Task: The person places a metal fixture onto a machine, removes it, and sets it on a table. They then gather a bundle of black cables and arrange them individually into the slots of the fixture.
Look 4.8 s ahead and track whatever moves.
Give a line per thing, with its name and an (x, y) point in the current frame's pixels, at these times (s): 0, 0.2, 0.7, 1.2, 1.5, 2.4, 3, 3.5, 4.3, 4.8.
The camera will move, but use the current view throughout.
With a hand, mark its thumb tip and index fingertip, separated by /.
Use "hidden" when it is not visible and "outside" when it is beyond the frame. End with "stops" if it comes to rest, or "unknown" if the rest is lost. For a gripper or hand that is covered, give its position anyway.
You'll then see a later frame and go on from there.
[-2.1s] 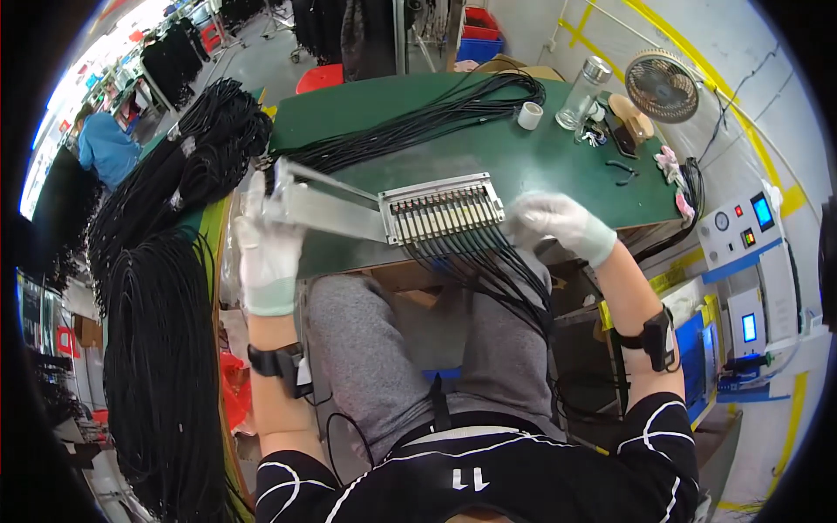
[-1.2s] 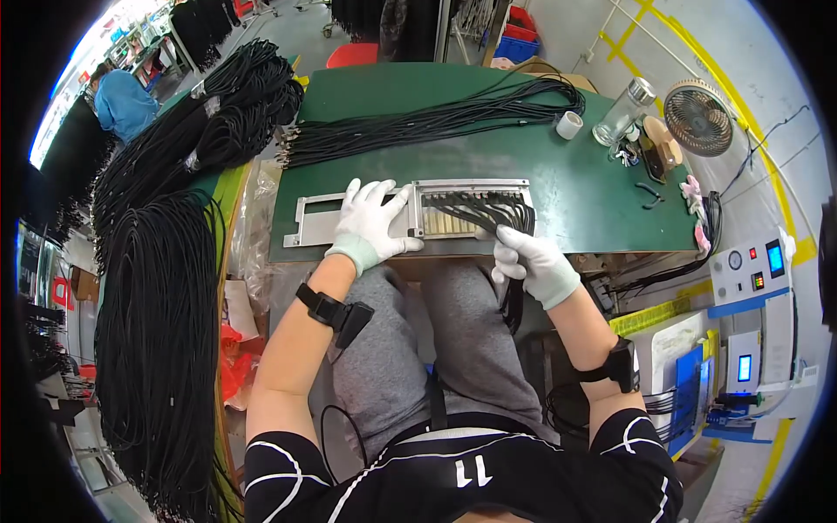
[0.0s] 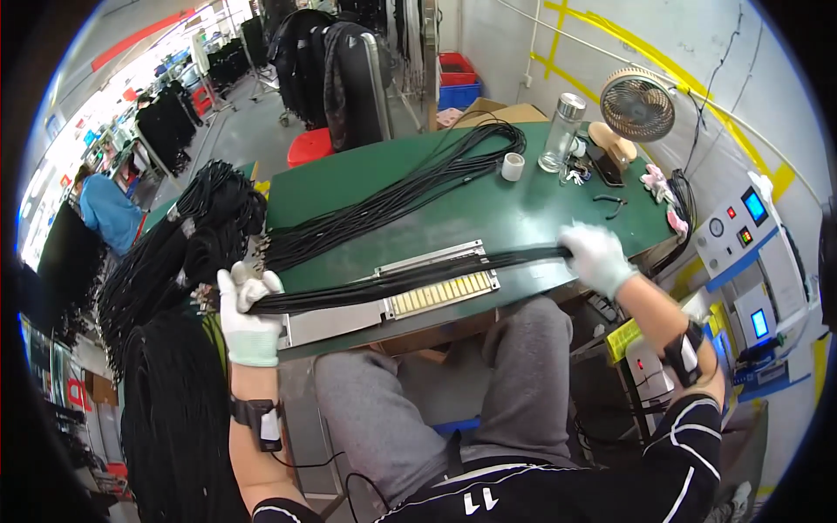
hinged metal slotted fixture: (390, 295) (390, 295) (380, 293) (390, 317) (389, 316) (394, 312) (395, 311) (396, 309) stops
bundle of black cables: (418, 276) (372, 212) (380, 202) hidden hidden hidden hidden hidden hidden hidden
left hand: (217, 274)/(233, 267) (209, 263)/(230, 256) (314, 311)/(304, 306) (277, 383)/(267, 379) (143, 387)/(143, 396) (127, 371)/(132, 365) (128, 372)/(130, 364) (151, 361)/(149, 365) (135, 364)/(140, 369) (135, 363)/(135, 365)
right hand: (564, 253)/(561, 244) (500, 147)/(489, 141) (440, 271)/(424, 237) (436, 295)/(420, 263) (432, 293)/(418, 260) (436, 283)/(425, 256) (436, 279)/(426, 256) stops

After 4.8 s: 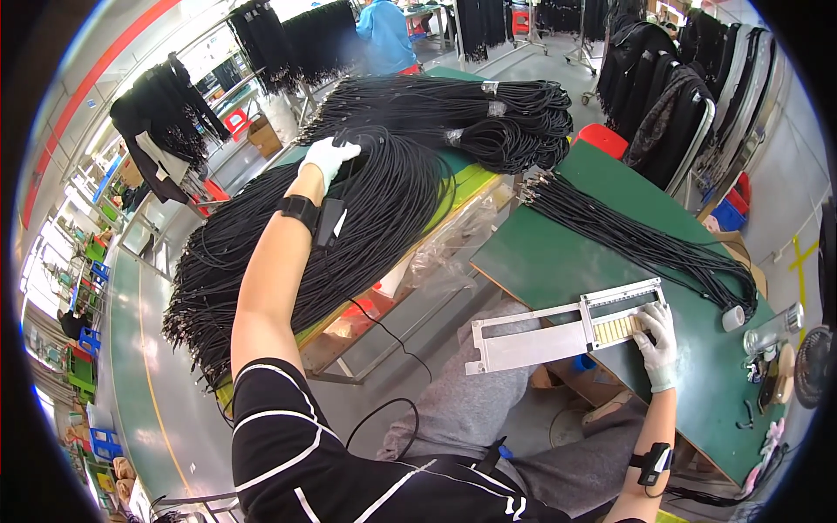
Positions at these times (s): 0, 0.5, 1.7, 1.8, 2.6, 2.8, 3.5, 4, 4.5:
bundle of black cables: (327, 183) (283, 193) (323, 187) (367, 210) (587, 345) (615, 328) (677, 386) (647, 366) (654, 363)
left hand: (352, 147)/(346, 148) (355, 159)/(357, 172) (226, 222)/(219, 204) (245, 240)/(239, 215) (516, 370)/(606, 236) (490, 376)/(523, 369) (615, 328)/(614, 309) (541, 306)/(532, 293) (530, 336)/(531, 315)
right hand: (633, 335)/(639, 314) (610, 263)/(589, 252) (703, 109)/(686, 116) (727, 141)/(703, 135) unknown

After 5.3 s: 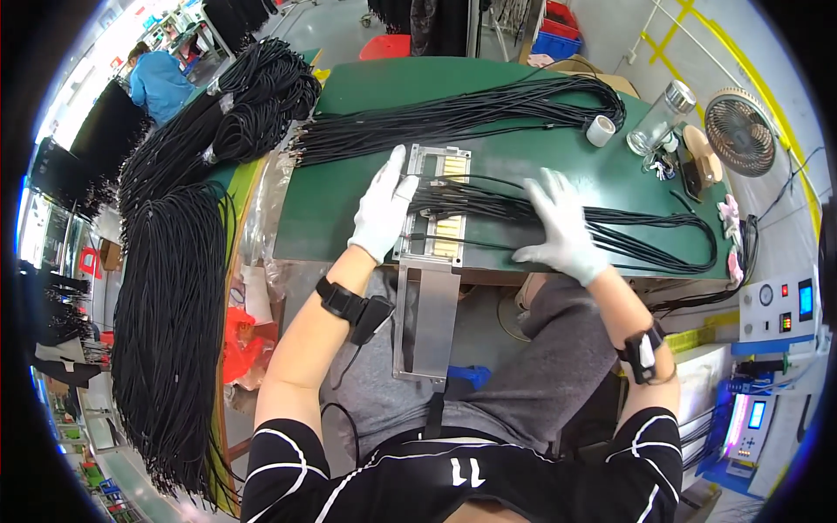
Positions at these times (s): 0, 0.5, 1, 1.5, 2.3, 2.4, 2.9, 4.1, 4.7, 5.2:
left hand: (413, 179)/(397, 149) (403, 191)/(400, 165) (416, 220)/(409, 218) (419, 234)/(408, 238) (428, 247)/(423, 237) (442, 262)/(435, 245) (416, 234)/(401, 229) (402, 224)/(396, 224) (444, 252)/(445, 238) (411, 222)/(400, 222)
right hand: (527, 246)/(540, 175) (497, 232)/(496, 195) (486, 223)/(489, 211) (462, 247)/(464, 236) (462, 251)/(470, 245) (464, 251)/(471, 245) (485, 226)/(486, 219) (471, 240)/(472, 234) (473, 223)/(480, 215) (483, 225)/(487, 217)

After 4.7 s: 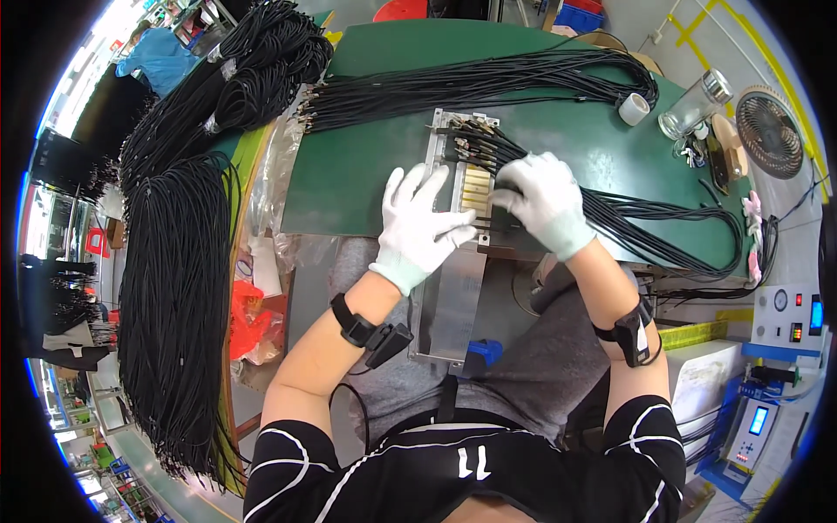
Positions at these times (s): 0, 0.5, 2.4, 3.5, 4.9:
left hand: (466, 228)/(468, 212) (431, 193)/(419, 194) (446, 194)/(435, 190) (423, 186)/(416, 189) (446, 188)/(430, 187)
right hand: (498, 196)/(506, 189) (509, 200)/(514, 191) (515, 172)/(519, 167) (488, 204)/(495, 195) (495, 198)/(500, 183)

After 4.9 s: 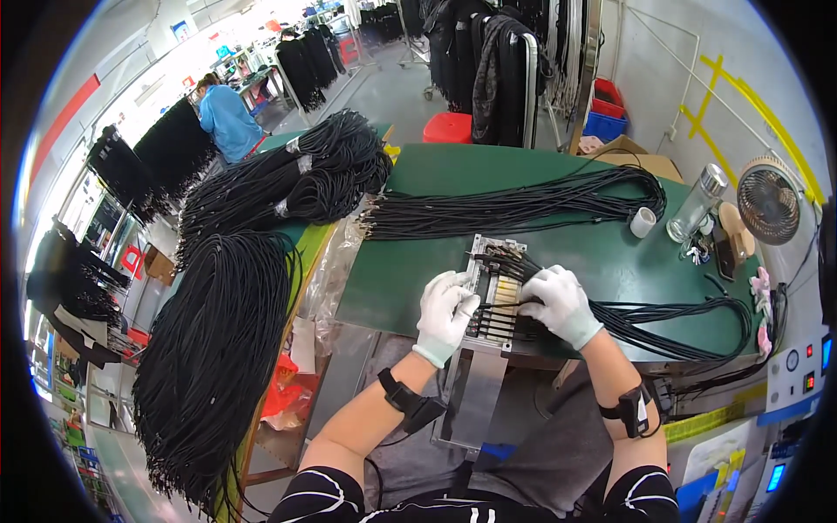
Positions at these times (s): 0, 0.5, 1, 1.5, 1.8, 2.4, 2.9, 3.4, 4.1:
left hand: (480, 301)/(467, 299) (480, 301)/(472, 302) (464, 293)/(458, 290) (462, 289)/(460, 288) (495, 314)/(492, 298) (480, 292)/(471, 291) (469, 289)/(459, 289) (476, 290)/(475, 285) (484, 290)/(475, 289)
right hand: (520, 311)/(525, 298) (494, 308)/(501, 300) (518, 311)/(520, 305) (524, 302)/(525, 298) (518, 309)/(521, 303) (522, 300)/(526, 287) (515, 302)/(518, 298) (515, 295)/(522, 293) (514, 294)/(517, 285)

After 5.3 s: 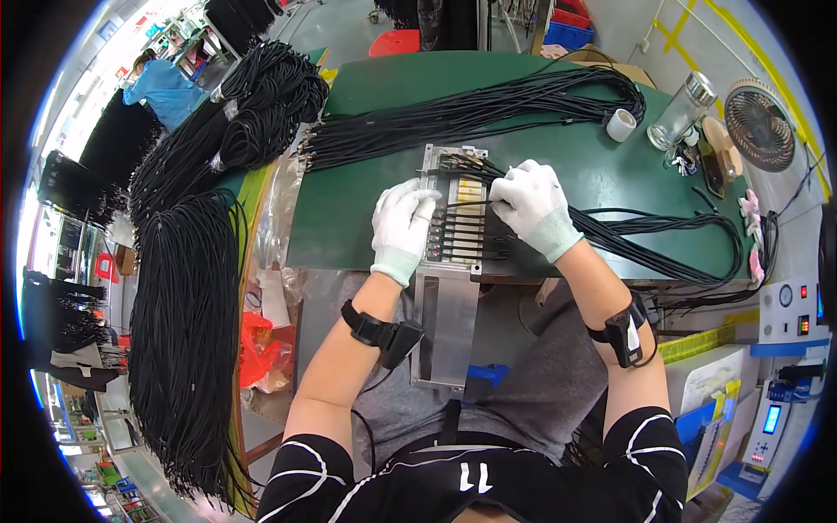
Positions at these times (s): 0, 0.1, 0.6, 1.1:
left hand: (429, 199)/(432, 196) (428, 198)/(433, 194) (463, 231)/(458, 211) (440, 196)/(439, 184)
right hand: (497, 202)/(499, 199) (500, 199)/(501, 196) (485, 212)/(493, 211) (557, 293)/(561, 287)

